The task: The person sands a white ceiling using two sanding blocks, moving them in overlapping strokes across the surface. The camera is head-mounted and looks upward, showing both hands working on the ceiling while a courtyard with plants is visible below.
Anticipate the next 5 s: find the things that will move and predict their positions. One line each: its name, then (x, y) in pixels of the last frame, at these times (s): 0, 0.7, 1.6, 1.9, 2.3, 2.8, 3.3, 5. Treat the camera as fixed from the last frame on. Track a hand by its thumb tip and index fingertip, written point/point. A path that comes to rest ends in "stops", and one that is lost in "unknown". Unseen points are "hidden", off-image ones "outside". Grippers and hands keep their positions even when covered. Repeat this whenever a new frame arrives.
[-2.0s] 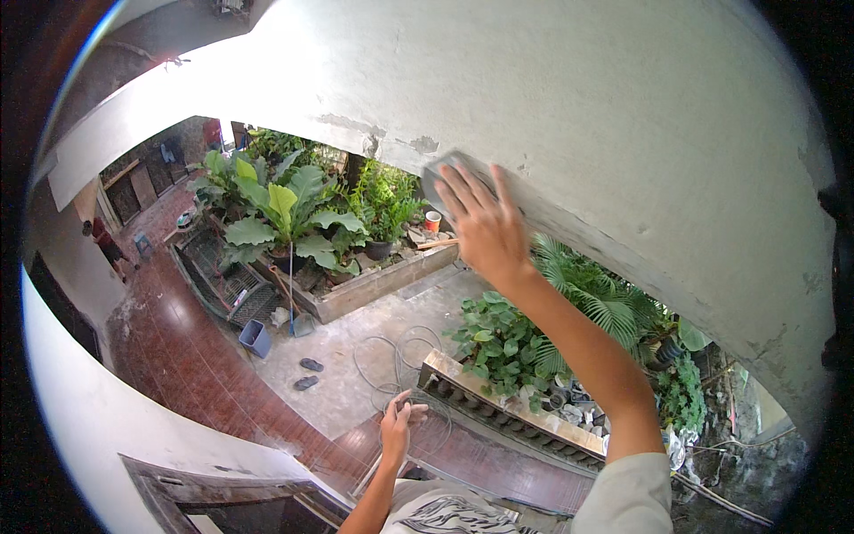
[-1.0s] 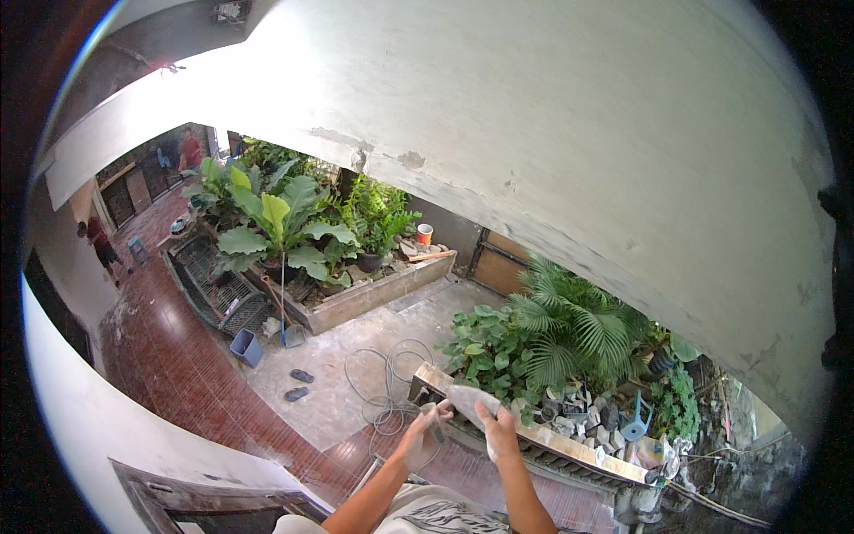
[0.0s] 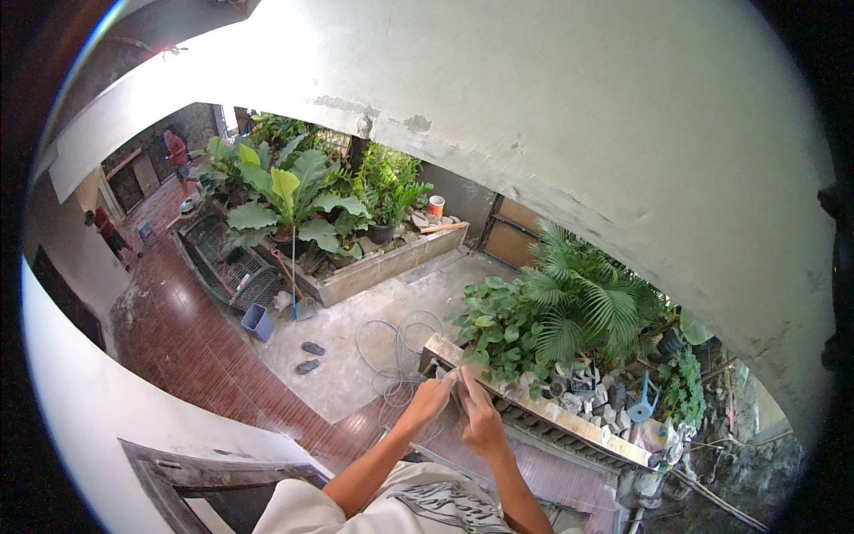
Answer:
large gray sanding pad: (462, 391) (471, 387) (499, 405) (551, 371) (682, 267) (747, 64) (748, 64) (752, 95)
small brown sanding pad: (448, 383) (461, 385) (425, 375) (395, 362) (406, 335) (446, 163) (451, 161) (411, 149)
left hand: (454, 376)/(448, 390) (465, 386)/(475, 387) (415, 364)/(431, 364) (406, 365)/(405, 364) (416, 339)/(414, 324) (444, 196)/(456, 153) (455, 181)/(461, 150) (420, 171)/(420, 140)
right hand: (461, 408)/(463, 378) (469, 390)/(470, 386) (512, 399)/(504, 388) (544, 379)/(561, 351) (668, 287)/(685, 266) (708, 84)/(730, 48) (708, 91)/(726, 52) (721, 94)/(747, 61)

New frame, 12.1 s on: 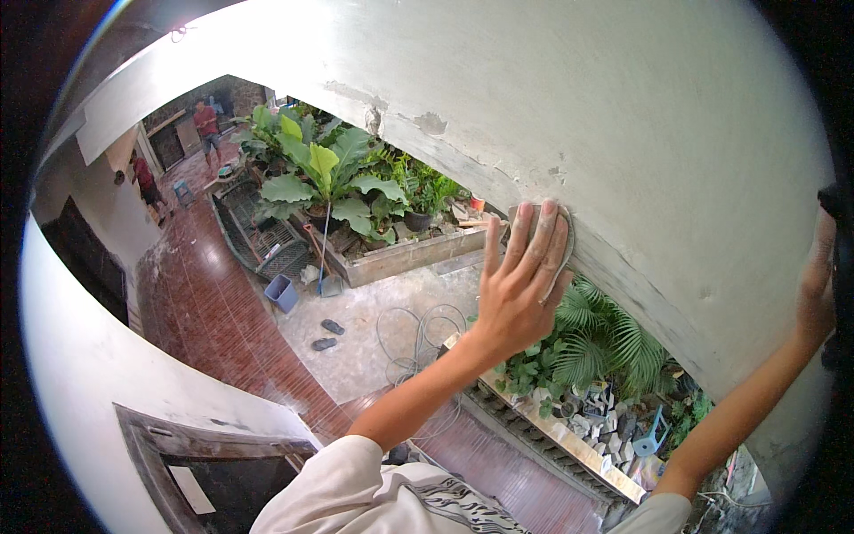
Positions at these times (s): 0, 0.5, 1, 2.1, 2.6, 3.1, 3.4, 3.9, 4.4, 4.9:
small brown sanding pad: (550, 236) (513, 176) (556, 218) (489, 195) (451, 148) (425, 145) (461, 158) (426, 129) (408, 129) (414, 127)
left hand: (554, 244)/(548, 185) (530, 224)/(520, 174) (568, 246)/(565, 187) (506, 201)/(484, 149) (489, 171)/(448, 132) (459, 158)/(412, 129) (502, 190)/(463, 148) (457, 137)/(415, 118) (444, 142)/(411, 115) (440, 157)/(414, 123)

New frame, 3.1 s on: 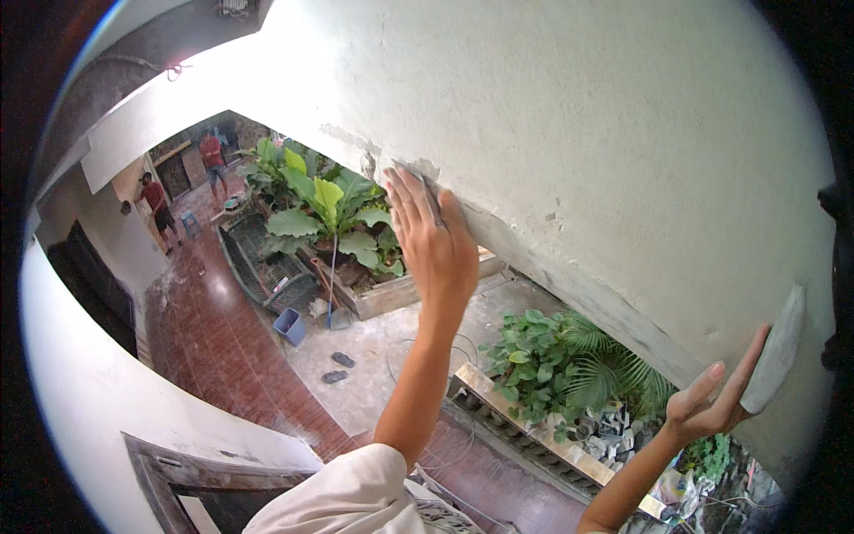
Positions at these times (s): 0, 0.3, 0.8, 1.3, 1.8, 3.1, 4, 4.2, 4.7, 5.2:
small brown sanding pad: (422, 190) (459, 202) (422, 172) (403, 173) (410, 170) (406, 165) (470, 206) (434, 205) (453, 204) (496, 221)
left hand: (456, 202)/(408, 173) (502, 232)/(460, 191) (454, 180)/(410, 161) (440, 185)/(406, 158) (437, 201)/(410, 167) (432, 191)/(402, 158) (482, 226)/(453, 177) (471, 236)/(445, 188) (483, 235)/(461, 189) (524, 246)/(497, 195)

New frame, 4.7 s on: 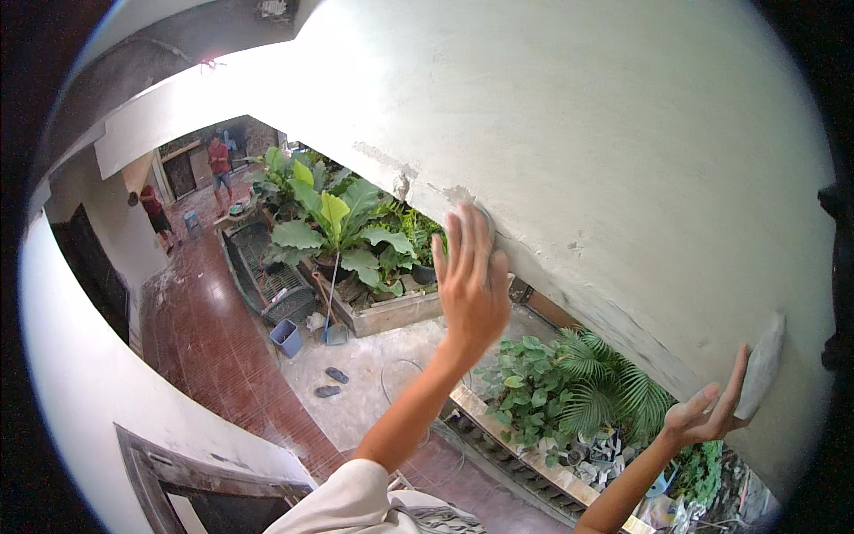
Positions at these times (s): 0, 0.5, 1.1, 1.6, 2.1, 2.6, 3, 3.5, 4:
large gray sanding pad: (761, 366) (759, 366) (756, 362) (757, 358) (759, 351) (753, 365) (758, 380) stops
small brown sanding pad: (476, 230) (514, 247) (383, 174) (389, 176) (394, 178) (349, 144) (324, 131) (322, 129) (335, 144)
left hand: (502, 260)/(484, 217) (538, 272)/(517, 224) (391, 180)/(375, 155) (401, 187)/(386, 157) (408, 196)/(397, 162) (356, 151)/(345, 130) (330, 132)/(320, 118) (326, 137)/(321, 120) (339, 154)/(331, 133)
right hand: (717, 387)/(745, 351) (716, 385)/(744, 350) (717, 376)/(742, 345) (713, 372)/(745, 337) (713, 365)/(746, 331) (702, 378)/(737, 345) (674, 396)/(736, 365) (667, 377)/(743, 350) (681, 402)/(742, 372)

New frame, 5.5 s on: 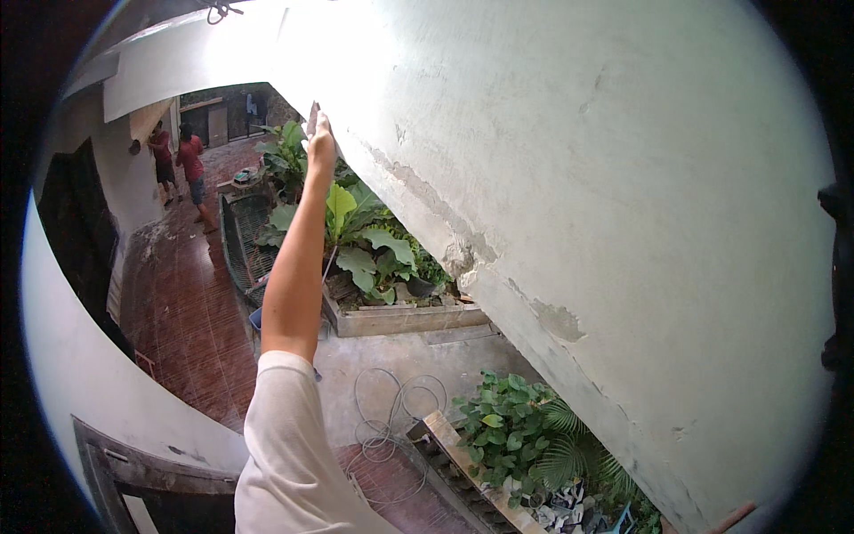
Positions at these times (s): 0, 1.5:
small brown sanding pad: (314, 119) (356, 153)
left hand: (319, 114)/(315, 106) (353, 167)/(345, 141)

